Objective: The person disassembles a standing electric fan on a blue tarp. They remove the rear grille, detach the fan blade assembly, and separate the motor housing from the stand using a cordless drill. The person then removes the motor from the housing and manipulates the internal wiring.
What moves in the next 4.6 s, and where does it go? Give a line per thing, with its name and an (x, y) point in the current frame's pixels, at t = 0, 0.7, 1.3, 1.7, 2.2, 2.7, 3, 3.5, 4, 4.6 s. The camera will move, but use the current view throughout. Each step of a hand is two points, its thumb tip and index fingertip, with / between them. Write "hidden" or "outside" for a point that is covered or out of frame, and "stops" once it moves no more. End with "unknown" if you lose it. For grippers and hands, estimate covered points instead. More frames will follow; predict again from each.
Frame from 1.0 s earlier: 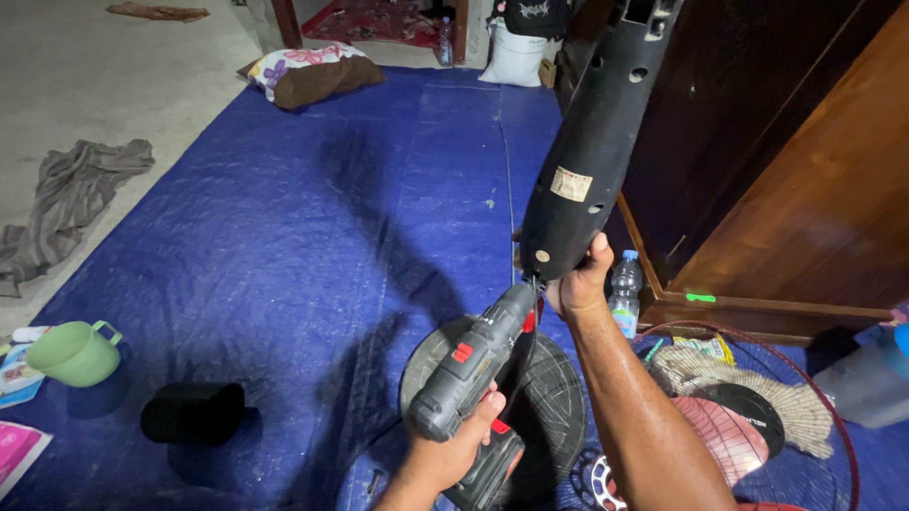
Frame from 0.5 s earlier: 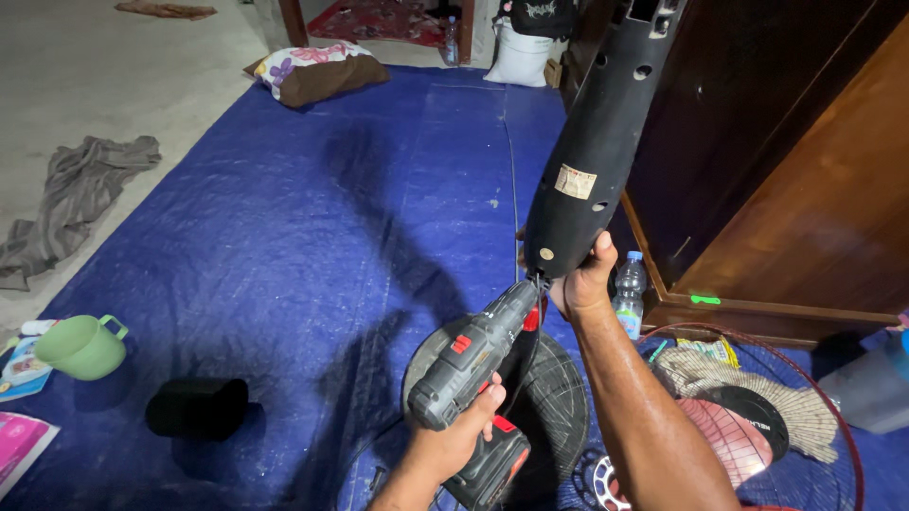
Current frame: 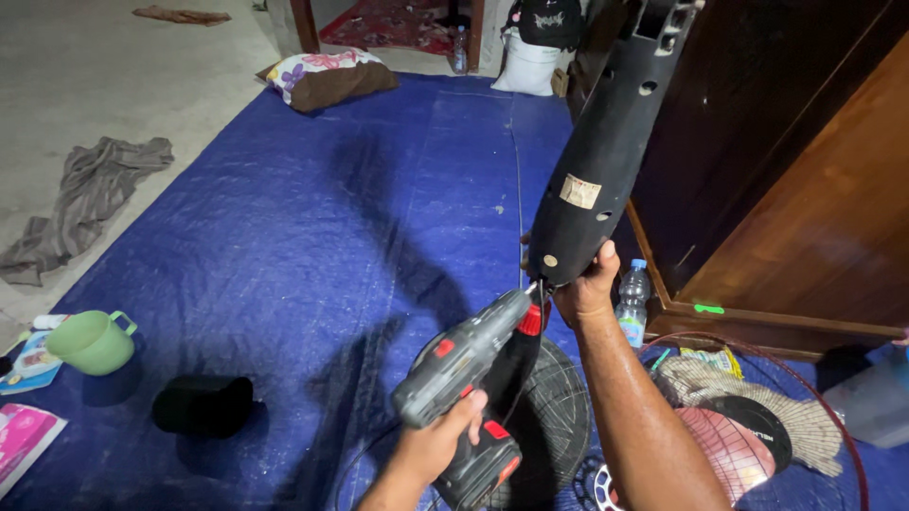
gray and red cordless drill: (454, 369) (413, 377) (396, 401) (389, 416) (387, 421) (378, 413) stops
black standing fan with round base and exposed motor: (584, 196) (583, 204) (582, 209) (572, 197) (574, 184) (555, 162) (553, 157) (570, 144) (569, 192) (519, 335)
left hand: (481, 396)/(480, 385) (414, 396)/(397, 371) (397, 429)/(372, 388) (384, 442)/(365, 403) (386, 449)/(361, 408) (468, 333)/(443, 289) (556, 216)/(499, 137) (612, 143)/(555, 60) (638, 199)/(581, 124) (582, 388)/(572, 322)
right hand: (617, 244)/(548, 222) (622, 249)/(551, 222) (619, 254)/(546, 224) (609, 242)/(546, 213) (606, 234)/(552, 197) (555, 215)/(551, 178) (539, 205)/(552, 182) (520, 226)/(547, 187) (505, 248)/(544, 187) (493, 290)/(523, 240)

